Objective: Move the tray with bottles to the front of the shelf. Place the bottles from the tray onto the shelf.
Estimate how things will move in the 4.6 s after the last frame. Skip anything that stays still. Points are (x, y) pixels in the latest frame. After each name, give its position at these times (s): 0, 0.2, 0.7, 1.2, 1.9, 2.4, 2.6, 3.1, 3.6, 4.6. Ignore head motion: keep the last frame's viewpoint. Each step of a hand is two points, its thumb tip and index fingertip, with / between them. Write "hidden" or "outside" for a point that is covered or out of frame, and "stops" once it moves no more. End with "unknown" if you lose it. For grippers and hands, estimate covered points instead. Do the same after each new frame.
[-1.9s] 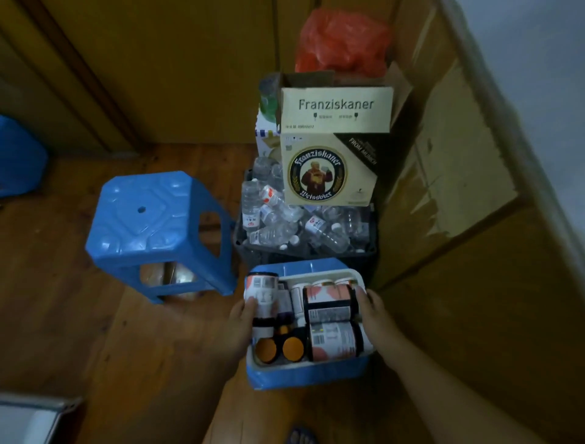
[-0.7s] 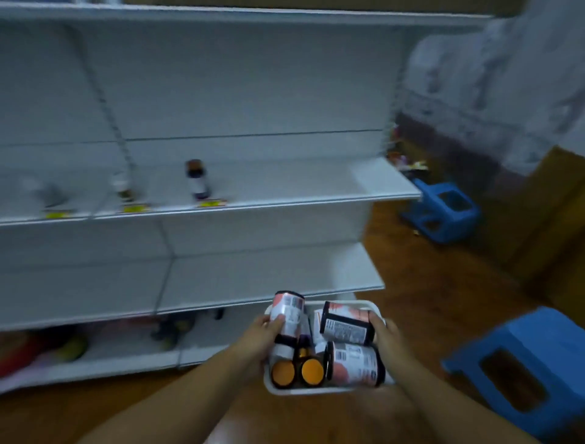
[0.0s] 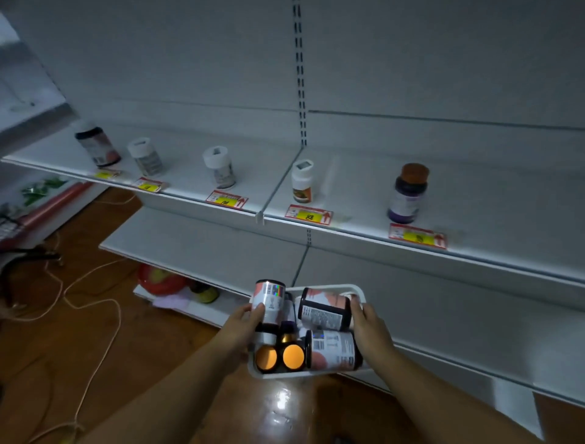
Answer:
white plastic tray: (309, 331) (290, 314) (272, 300) (282, 291) (287, 282) stops
dark bottle with pink label and white cap: (268, 308) (253, 290) (244, 265) (256, 255) (200, 258) (86, 204) (60, 181) (18, 77) (103, 116) (107, 119)
dark bottle with pink label and white cap: (325, 309) (303, 288) (276, 270) (288, 266) (238, 258) (122, 200) (89, 178) (65, 121) (100, 142) (105, 135)
dark bottle with pink label and white cap: (333, 351) (312, 325) (277, 300) (284, 291) (272, 286) (262, 281) stops
purple bottle with orange cap: (293, 356) (276, 332) (252, 300) (261, 290) (253, 285) (246, 281) stops
purple bottle with orange cap: (266, 358) (252, 335) (235, 297) (247, 285) (238, 281) (231, 277) stops
purple bottle with orange cap: (289, 317) (271, 298) (252, 275) (263, 265) stops
left hand: (263, 303)/(260, 306) (247, 284)/(246, 287) (239, 260)/(239, 264) (257, 257)/(252, 258) (190, 267)/(195, 247) (54, 186)/(84, 169) (27, 171)/(53, 152) outside/(10, 46) (93, 98)/(108, 101) (115, 130)/(104, 142)
right hand: (353, 298)/(349, 310) (326, 280)/(326, 291) (296, 269)/(295, 278) (303, 266)/(303, 277) (248, 247)/(258, 244) (125, 176)/(125, 163) (95, 156)/(91, 145) (59, 104)/(69, 96) (96, 133)/(107, 124) (128, 205)/(138, 208)

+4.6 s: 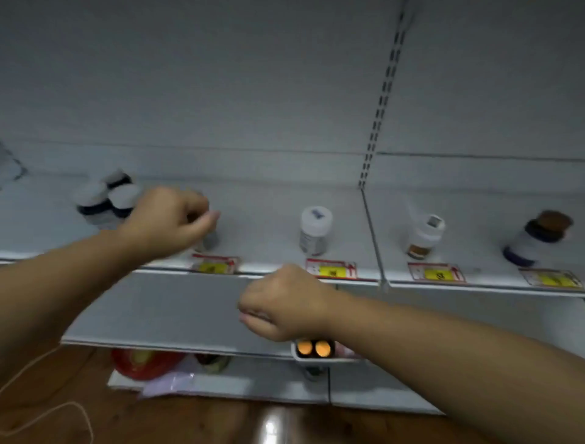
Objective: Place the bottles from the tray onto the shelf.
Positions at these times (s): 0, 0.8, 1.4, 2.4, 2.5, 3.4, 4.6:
dark bottle with pink label and white cap: (346, 350) (353, 345) (362, 349) (125, 163) (128, 175) (147, 173) hidden
purple bottle with orange cap: (323, 348) (326, 350) (324, 340) (82, 225) (88, 221) (386, 197) (574, 243)
left hand: (216, 211)/(193, 228) (323, 357)/(326, 339) (323, 337)/(317, 332) (57, 198)/(74, 172) (59, 192)/(76, 168) (436, 133)/(383, 143) (490, 262)/(466, 270)
right hand: (248, 314)/(260, 314) (367, 360)/(365, 335) (364, 348)/(356, 319) (134, 146)/(136, 139) (135, 163)/(137, 155) (387, 188)/(383, 155) outside

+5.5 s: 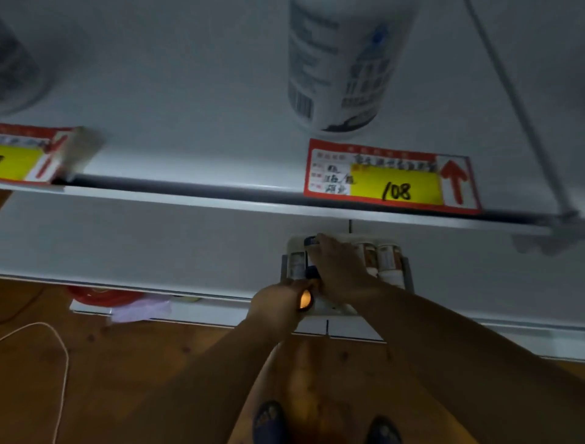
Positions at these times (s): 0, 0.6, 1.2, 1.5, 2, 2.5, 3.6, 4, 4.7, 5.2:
purple bottle with orange cap: (303, 299) (297, 294) (290, 327) hidden hidden outside outside outside stops
purple bottle with orange cap: (314, 256) (315, 253) (337, 292) hidden hidden hidden outside outside stops
small white bottle with orange-green label: (390, 264) (390, 264) (390, 264) (390, 264) (390, 264) (390, 264) (390, 264) (390, 264) (385, 263) (401, 268)
left hand: (304, 311)/(312, 285) (304, 302)/(299, 279) (303, 325)/(293, 283) unknown
right hand: (317, 280)/(308, 247) (319, 287)/(310, 260) (339, 311)/(333, 271) unknown

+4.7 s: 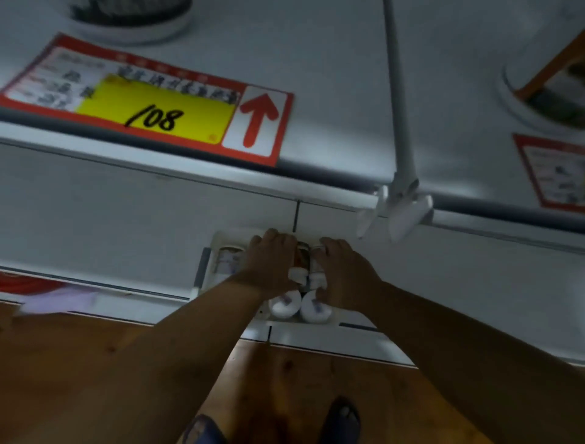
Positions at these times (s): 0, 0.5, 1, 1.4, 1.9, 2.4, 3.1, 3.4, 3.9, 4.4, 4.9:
small white bottle with orange-green label: (299, 263) (303, 262) (304, 268) (315, 318) hidden outside outside stops
small white bottle with orange-green label: (318, 267) (328, 273) (359, 281) (380, 333) hidden hidden outside stops
white jar with gold-marked label: (284, 305) (284, 305) (284, 305) (284, 305) (284, 305) (284, 305) (284, 305) (284, 305) (285, 302) (287, 297) (171, 376)
white jar with gray floral label: (316, 308) (316, 308) (316, 308) (316, 308) (316, 308) (316, 308) (316, 308) (316, 308) (315, 306) (313, 301) (317, 374)
left hand: (301, 280)/(293, 238) (289, 290)/(295, 250) (308, 283)/(301, 243) (329, 346)/(334, 306) unknown
right hand: (315, 292)/(312, 247) (322, 299)/(324, 259) (354, 305)/(359, 256) (390, 345)/(385, 318) unknown

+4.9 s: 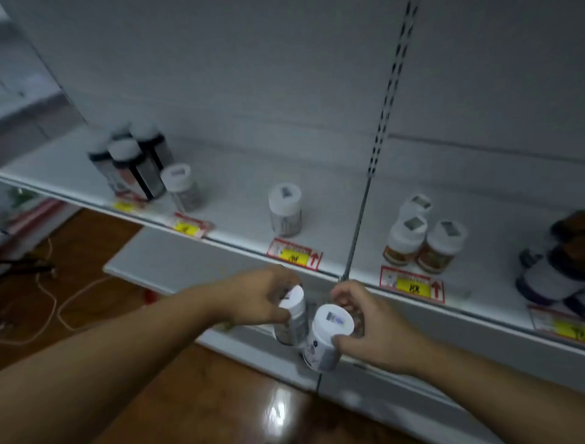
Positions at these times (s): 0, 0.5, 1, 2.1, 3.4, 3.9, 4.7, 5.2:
white jar with gold-marked label: (291, 316) (282, 238) (305, 174) (211, 193) stops
white jar with gray floral label: (327, 337) (342, 229) (365, 184) (324, 220) hidden (334, 219) stops
white jar with gold-marked label: (308, 316) (308, 316) (308, 316) (308, 316) hidden hidden (118, 164) (150, 113)
white jar with gold-marked label: (323, 313) (323, 313) (323, 313) (323, 313) hidden hidden (203, 171) (216, 116)
left hand: (287, 316)/(298, 295) (271, 219)/(297, 201) (311, 162)/(312, 144) (219, 196)/(226, 173) unknown
right hand: (332, 340)/(328, 303) (358, 199)/(342, 187) (384, 156)/(368, 136) (323, 224)/(316, 187) unknown

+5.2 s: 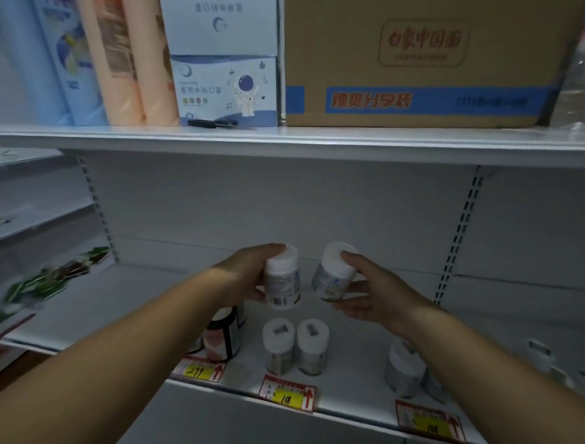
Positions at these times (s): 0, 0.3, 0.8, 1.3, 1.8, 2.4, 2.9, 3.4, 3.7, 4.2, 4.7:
white jar with gold-marked label: (282, 276) (279, 288) (288, 313) stops
white jar with gold-marked label: (335, 272) (329, 301) (317, 314) stops
white jar with gray floral label: outside outside outside outside outside outside outside outside (481, 430) (397, 296) (393, 322)
white jar with gray floral label: outside outside outside outside outside outside outside outside (570, 425) (473, 308) (429, 327)
left hand: (283, 245)/(289, 258) (283, 262)/(282, 270) (287, 300)/(286, 311) (319, 277)/(313, 259) outside outside outside outside (489, 386)/(495, 412) (403, 273)/(403, 287) (398, 312)/(379, 315)
right hand: (341, 255)/(335, 269) (326, 283)/(328, 298) (313, 307)/(317, 323) (336, 288)/(346, 267) outside outside outside outside outside/(529, 424) (472, 287)/(463, 292) (424, 315)/(421, 323)

